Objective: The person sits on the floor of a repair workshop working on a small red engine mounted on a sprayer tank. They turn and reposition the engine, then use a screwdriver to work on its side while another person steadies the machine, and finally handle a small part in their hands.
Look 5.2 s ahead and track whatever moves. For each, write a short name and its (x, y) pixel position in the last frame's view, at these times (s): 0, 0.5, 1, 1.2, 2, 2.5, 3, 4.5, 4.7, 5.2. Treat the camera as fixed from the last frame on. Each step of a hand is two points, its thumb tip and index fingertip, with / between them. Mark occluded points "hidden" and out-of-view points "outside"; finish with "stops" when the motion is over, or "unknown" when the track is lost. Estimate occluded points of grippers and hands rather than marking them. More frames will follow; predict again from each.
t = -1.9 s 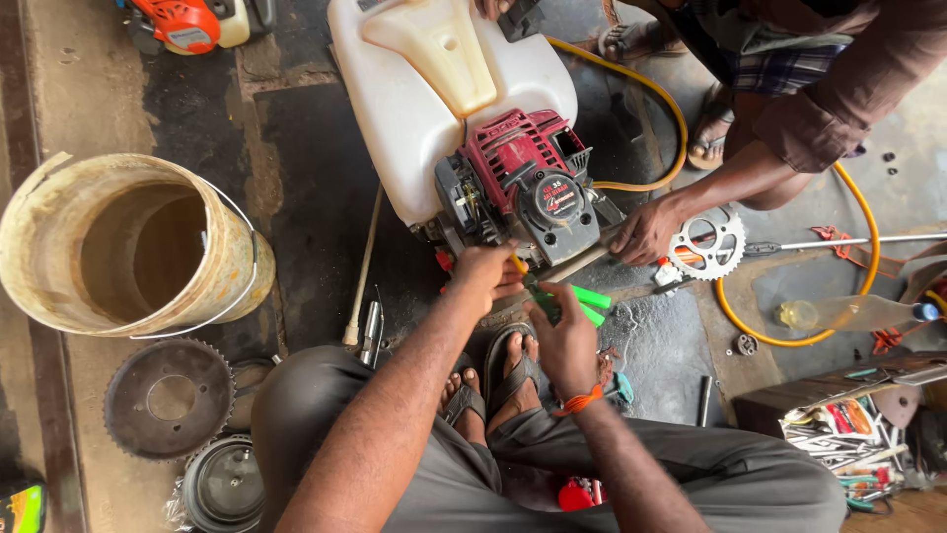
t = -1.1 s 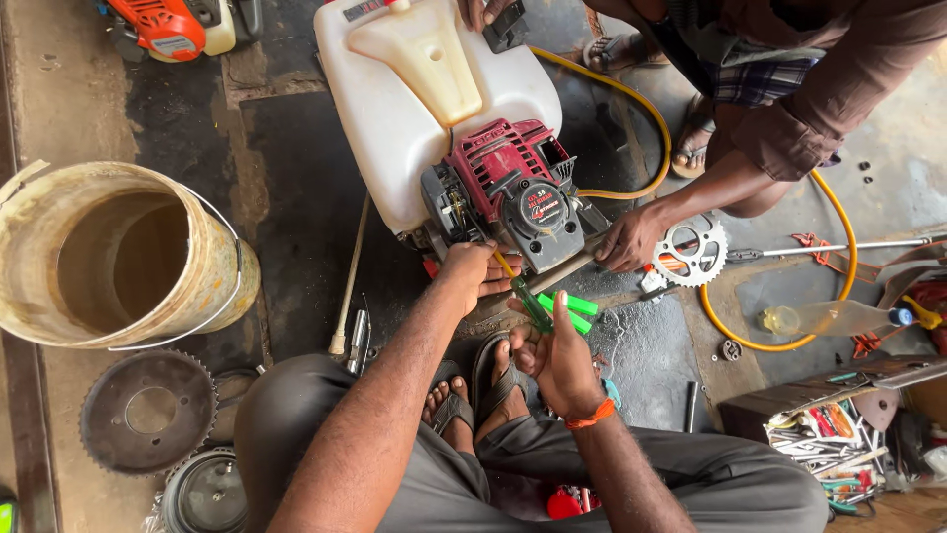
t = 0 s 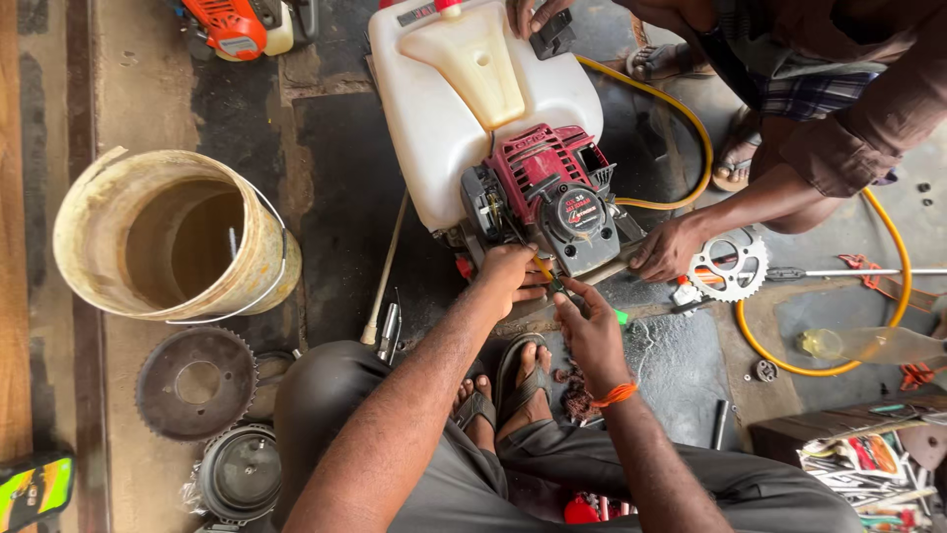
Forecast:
green-handled screwdriver with yellow shaft: (552, 281) (553, 277) (555, 274) (555, 273) (554, 275) (545, 266) (538, 264) (550, 273) (555, 272) (563, 264)
left hand: (536, 244)/(545, 251) (536, 237)/(540, 246) (536, 233)/(538, 242) (538, 233)/(540, 242) (536, 235)/(542, 242) (529, 230)/(534, 237) (486, 177)/(465, 158) (552, 243)/(558, 254) (552, 239)/(560, 253) (549, 234)/(553, 248)
right hand: (561, 299)/(561, 285) (559, 293)/(561, 286) (562, 289)/(562, 284) (563, 290)/(563, 285) (558, 293)/(565, 287) (569, 278)/(538, 286) (556, 272)/(534, 284) (572, 278)/(568, 288) (591, 290)/(566, 300) (591, 281)/(579, 291)

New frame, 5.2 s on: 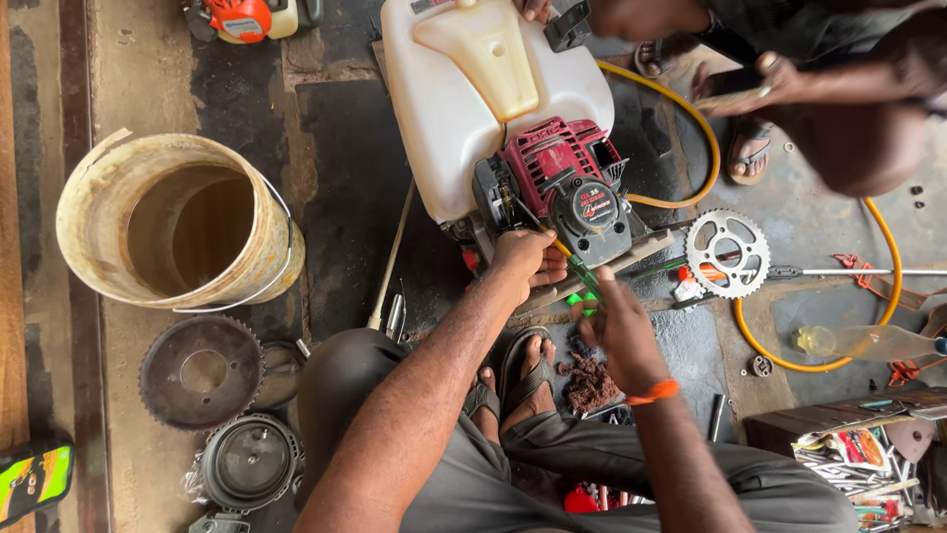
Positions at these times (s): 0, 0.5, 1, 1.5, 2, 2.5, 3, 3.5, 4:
green-handled screwdriver with yellow shaft: (571, 258) (563, 261) (565, 259) (567, 256) (562, 263) (572, 314) (608, 376) hidden hidden
left hand: (555, 228)/(559, 242) (551, 221)/(560, 236) (548, 222)/(555, 240) (546, 218)/(556, 235) (540, 221)/(536, 239) (490, 203)/(503, 188) (486, 206)/(506, 191) (502, 199)/(511, 192) (506, 203)/(514, 198)
right hand: (599, 275)/(586, 285) (574, 288)/(585, 273) (577, 287)/(589, 275) (575, 285)/(586, 273) (564, 287)/(582, 277) (584, 338)/(580, 321) (604, 383)/(610, 368) (527, 216)/(521, 227) (521, 194)/(520, 208)

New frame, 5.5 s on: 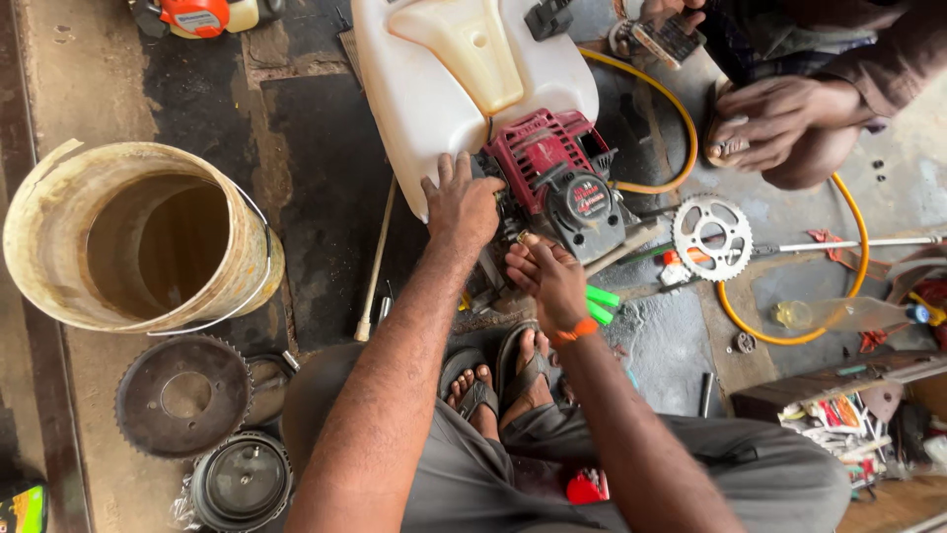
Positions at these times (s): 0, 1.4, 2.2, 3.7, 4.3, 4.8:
small brass part: (527, 238) (629, 274) (648, 285) (665, 296) (680, 302) (688, 306)
left hand: (486, 200)/(500, 188) (626, 266)/(625, 271) (651, 289)/(645, 268) (664, 291)/(662, 284) (671, 296)/(671, 297) (681, 306)/(676, 306)
right hand: (531, 241)/(525, 240) (643, 286)/(631, 278) (665, 288)/(649, 282) (668, 305)/(676, 294) (672, 320)/(690, 300) (684, 321)/(694, 306)

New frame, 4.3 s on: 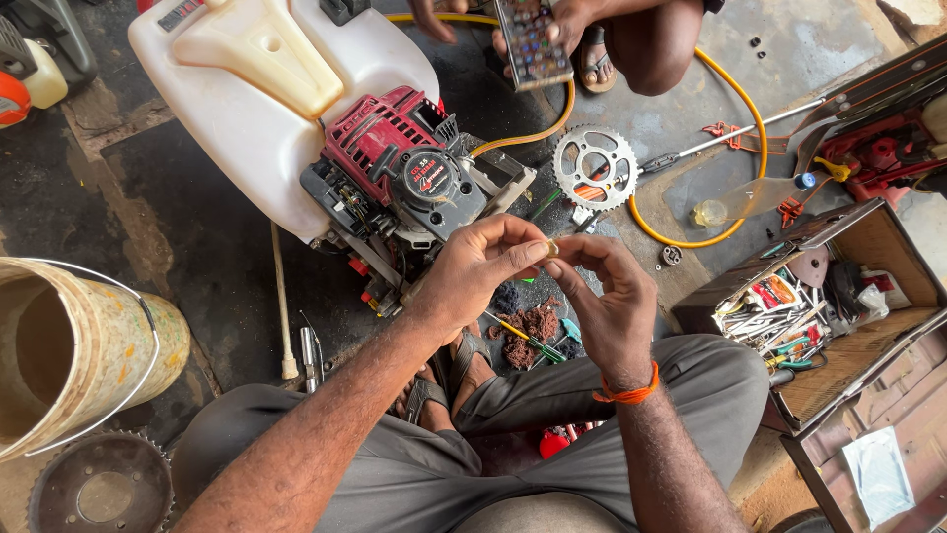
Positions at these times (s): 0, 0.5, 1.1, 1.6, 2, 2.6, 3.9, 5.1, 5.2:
left hand: (537, 247)/(544, 246) (544, 255)/(547, 254) (534, 243)/(545, 251) (539, 252)/(547, 256) (537, 250)/(544, 260) (538, 254)/(543, 261) (539, 265)/(534, 265) (476, 206)/(474, 206) (481, 205)/(478, 207)
right hand: (550, 270)/(562, 244) (560, 267)/(567, 249) (554, 274)/(561, 239) (559, 271)/(562, 253) (554, 276)/(560, 260) (551, 279)/(559, 262) (553, 270)/(555, 253) (583, 253)/(566, 241) (567, 264)/(566, 244)

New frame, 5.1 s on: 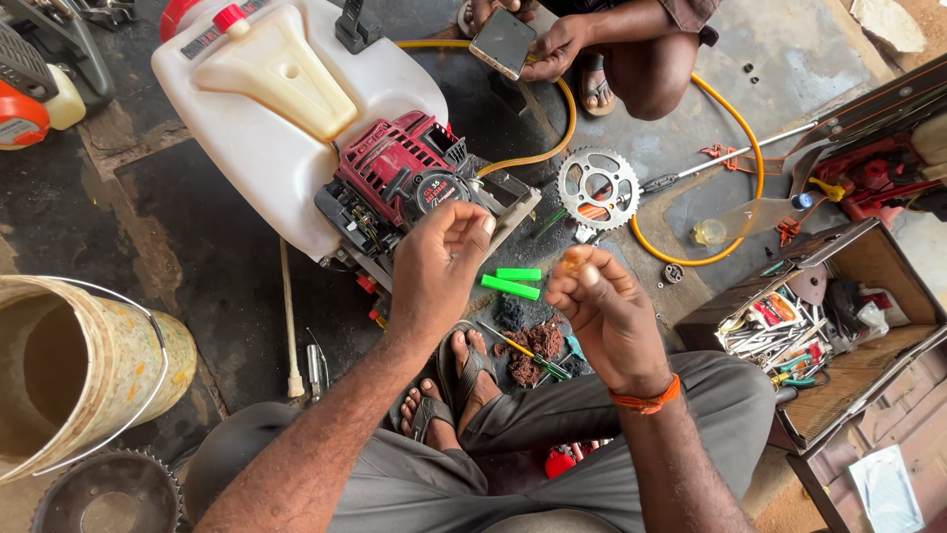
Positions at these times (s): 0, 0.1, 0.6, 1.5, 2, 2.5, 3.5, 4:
small brass part: (570, 265) (564, 270) (557, 281) (551, 289) (556, 288) (550, 267) (512, 225) (516, 230)
left hand: (487, 226)/(484, 226) (491, 225)/(487, 227) (521, 248)/(514, 246) (548, 293)/(551, 278) (551, 287)/(556, 279) (535, 266)/(545, 259) (501, 224)/(511, 230) (503, 227)/(512, 235)
right hand: (591, 272)/(574, 260) (576, 282)/(574, 262) (555, 296)/(561, 273) (541, 308)/(556, 265) (546, 310)/(562, 262) (553, 283)/(565, 241) (520, 233)/(520, 209) (523, 236)/(521, 216)

